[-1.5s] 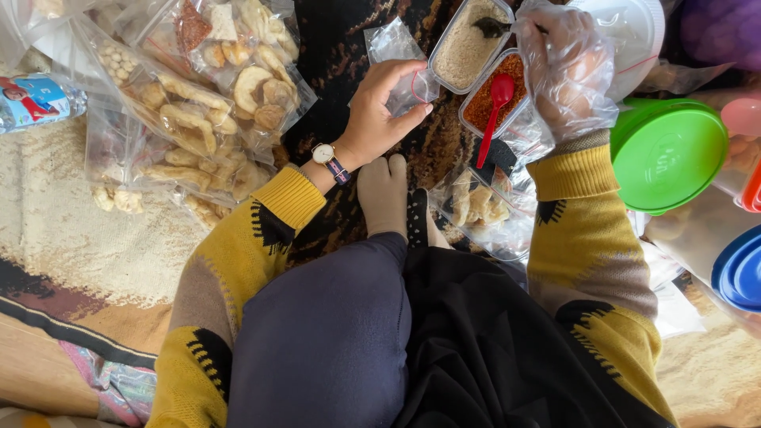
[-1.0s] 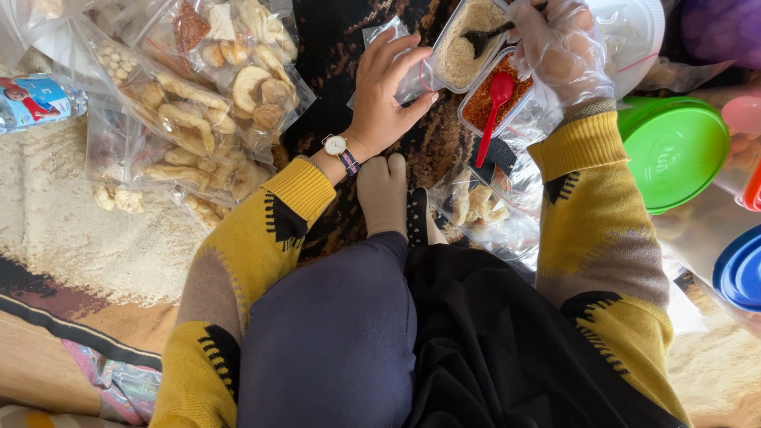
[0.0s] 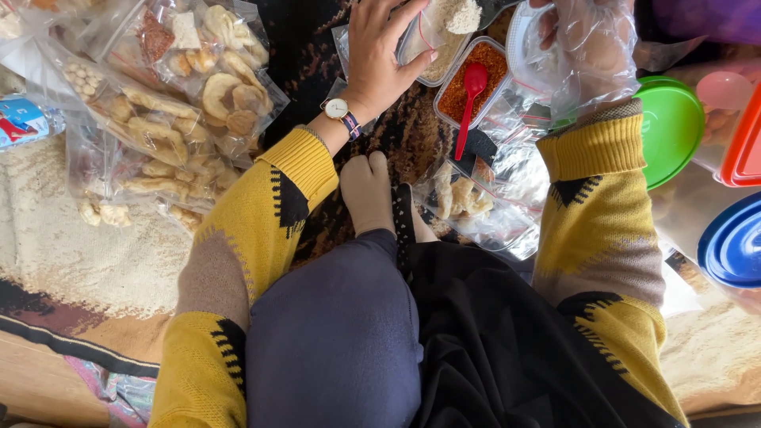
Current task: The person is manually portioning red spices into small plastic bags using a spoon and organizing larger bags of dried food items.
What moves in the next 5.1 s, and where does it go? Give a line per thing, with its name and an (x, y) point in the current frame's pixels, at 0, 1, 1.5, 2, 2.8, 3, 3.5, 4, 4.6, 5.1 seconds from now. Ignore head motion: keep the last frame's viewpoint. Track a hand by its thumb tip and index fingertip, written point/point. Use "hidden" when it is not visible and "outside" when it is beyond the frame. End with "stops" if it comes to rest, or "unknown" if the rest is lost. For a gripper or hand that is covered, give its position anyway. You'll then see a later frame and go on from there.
black plastic spoon: (478, 17) (469, 16) (468, 18) (467, 21) (476, 21) (475, 37) (456, 44) (461, 38) hidden hidden
small clear zip bag: (419, 38) (433, 36) (427, 48) (422, 39) (413, 35) (380, 44) (336, 60) (338, 63) (345, 63) (347, 64)
left hand: (434, 43)/outside (451, 49)/(441, 9) (449, 54)/(435, 10) (437, 50)/(422, 11) (430, 43)/(412, 5) (400, 49)/(374, 11) (348, 72)/(325, 40) (351, 73)/(329, 42) (358, 72)/(336, 41) (361, 72)/(338, 40)
right hand: outside/(540, 7) outside/(503, 11) (453, 24)/(460, 24) outside (540, 11)/(536, 13) (529, 23)/(526, 31) (485, 21)/(484, 20) (496, 7)/(495, 6) unknown

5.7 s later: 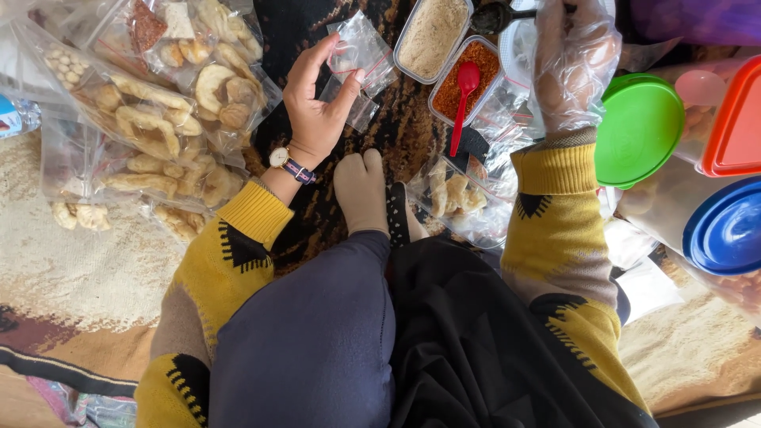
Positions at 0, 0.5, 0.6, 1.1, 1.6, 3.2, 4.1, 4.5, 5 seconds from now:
black plastic spoon: (507, 15) (499, 29) (497, 31) (487, 50) (476, 45) (490, 25) (467, 28) (474, 54) (462, 40)
right hand: outside/(550, 20) (542, 12)/(541, 25) (541, 17)/(536, 29) (530, 38)/(521, 48) (514, 31)/(514, 39) (501, 4)/(505, 12) (510, 14)/(506, 11) (510, 38)/(512, 38) (497, 30)/(493, 32)

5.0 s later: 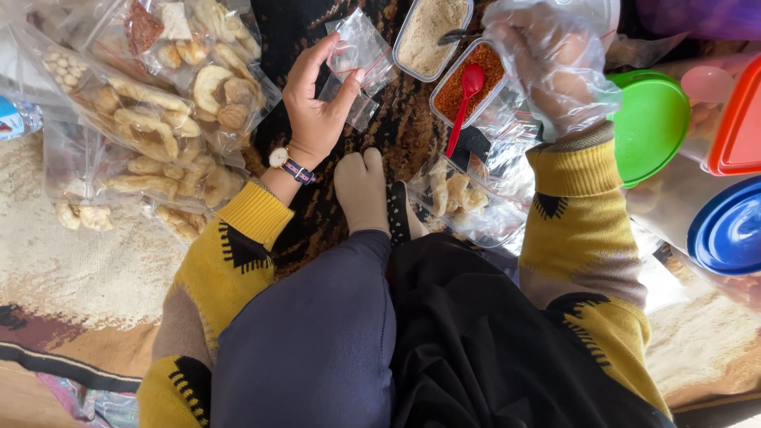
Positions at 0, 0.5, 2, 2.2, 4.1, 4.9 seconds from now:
black plastic spoon: (460, 34) (465, 46) (498, 29) (496, 33) (453, 41) (450, 58)
right hand: (496, 24)/(493, 26) (497, 36)/(500, 37) (546, 21)/(537, 33) (543, 27)/(532, 39) (472, 57)/(480, 62) (480, 52)/(476, 44)

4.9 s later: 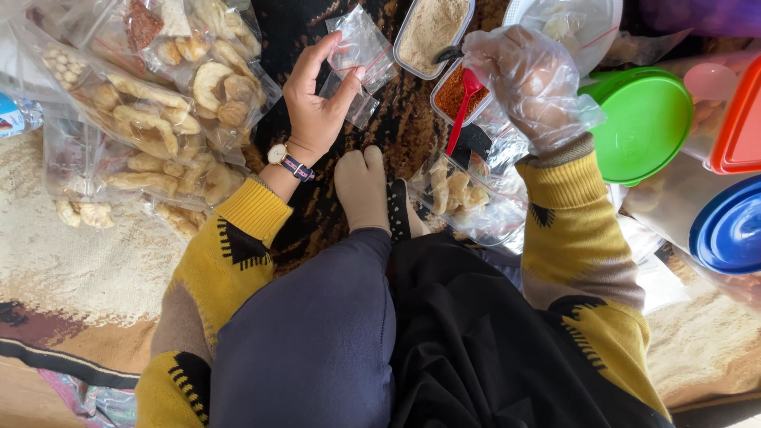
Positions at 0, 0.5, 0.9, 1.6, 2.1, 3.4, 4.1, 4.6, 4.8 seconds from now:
black plastic spoon: (451, 53) (441, 56) (435, 31) (433, 37) (453, 27) (471, 20) (481, 8) (441, 31) (441, 31)
small clear zip bag: (346, 57) (343, 58) (343, 58) (343, 59) (373, 71) (428, 35) (417, 37) (385, 100) (449, 186)
left hand: (357, 66)/(338, 33) (356, 66)/(338, 34) (354, 68)/(335, 35) (342, 61)/(336, 32) (391, 81)/(384, 39) (435, 44)/(441, 2) (428, 41)/outside (377, 106)/(385, 57) (435, 200)/(468, 138)
right hand: (481, 47)/(477, 39) (471, 36)/(478, 59) (476, 30)/(475, 49) (459, 46)/(457, 44) (480, 29)/(476, 22) (510, 12)/(507, 19) (523, 14)/(529, 20) (472, 64)/(556, 30) (503, 264)/(560, 199)

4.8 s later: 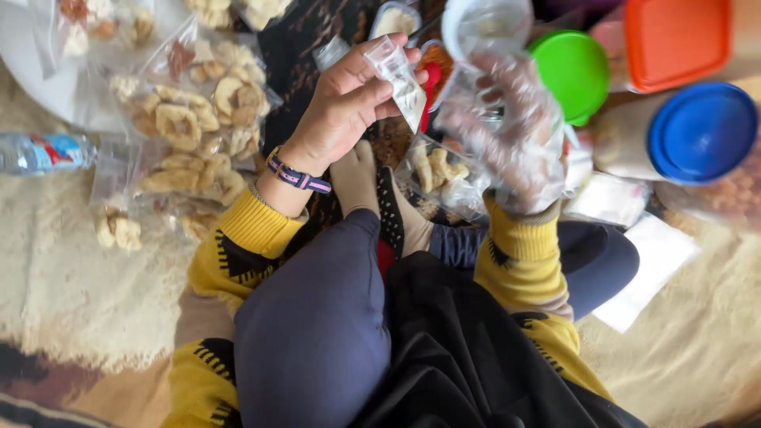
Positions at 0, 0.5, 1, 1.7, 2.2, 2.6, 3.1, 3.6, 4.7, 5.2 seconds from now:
small clear zip bag: (398, 81) (596, 218) (519, 283) (517, 252) (523, 263) (540, 283) (539, 266) (541, 272) (530, 279) (524, 263)
left hand: (389, 89)/(404, 42) (558, 239)/(574, 178) (499, 273)/(499, 267) (512, 266)/(516, 248) (519, 254)/(525, 248) (527, 269)/(532, 265) (531, 266)/(532, 266) (531, 267)/(530, 268) (521, 270)/(510, 271) (505, 250)/(500, 252)
right hand: (442, 109)/(470, 54) (572, 259)/(556, 224) (546, 298)/(555, 292) (542, 247)/(554, 245) (526, 257)/(539, 252) (553, 294)/(550, 294) (549, 266)/(552, 270) (548, 282)/(548, 280) (538, 300)/(533, 293) (527, 276)/(543, 294)

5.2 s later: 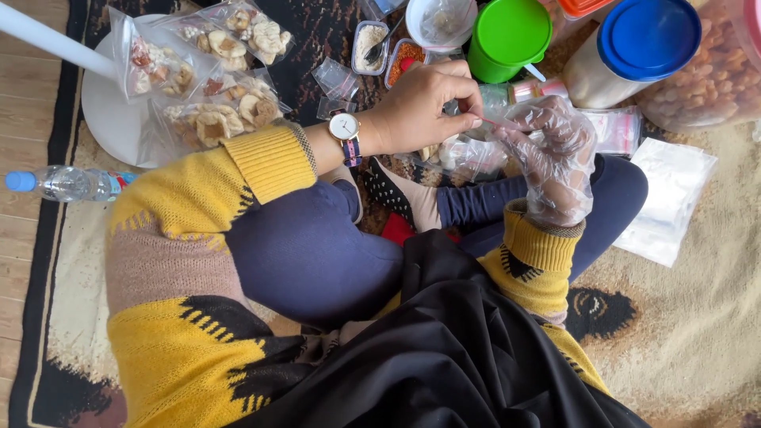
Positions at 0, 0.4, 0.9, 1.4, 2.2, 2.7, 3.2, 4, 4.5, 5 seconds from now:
small clear zip bag: (495, 119) (482, 125) (459, 105) (456, 120) (399, 73) (399, 93) (424, 115) (423, 116) (419, 117) (423, 122)
left hand: (479, 119)/(473, 119) (470, 122)/(465, 124) (457, 108)/(451, 104) (449, 116)/(441, 121) (390, 78)/(388, 78) (386, 94)/(391, 92) (420, 120)/(422, 119) stops
right hand: (499, 126)/(517, 137) (493, 120)/(498, 127) (469, 101)/(470, 102) (460, 114)/(469, 117) (512, 94)/(516, 102) (508, 101)/(508, 114) (512, 106)/(511, 118) (650, 98)/(596, 93) (616, 114)/(553, 128) (588, 114)/(532, 135)

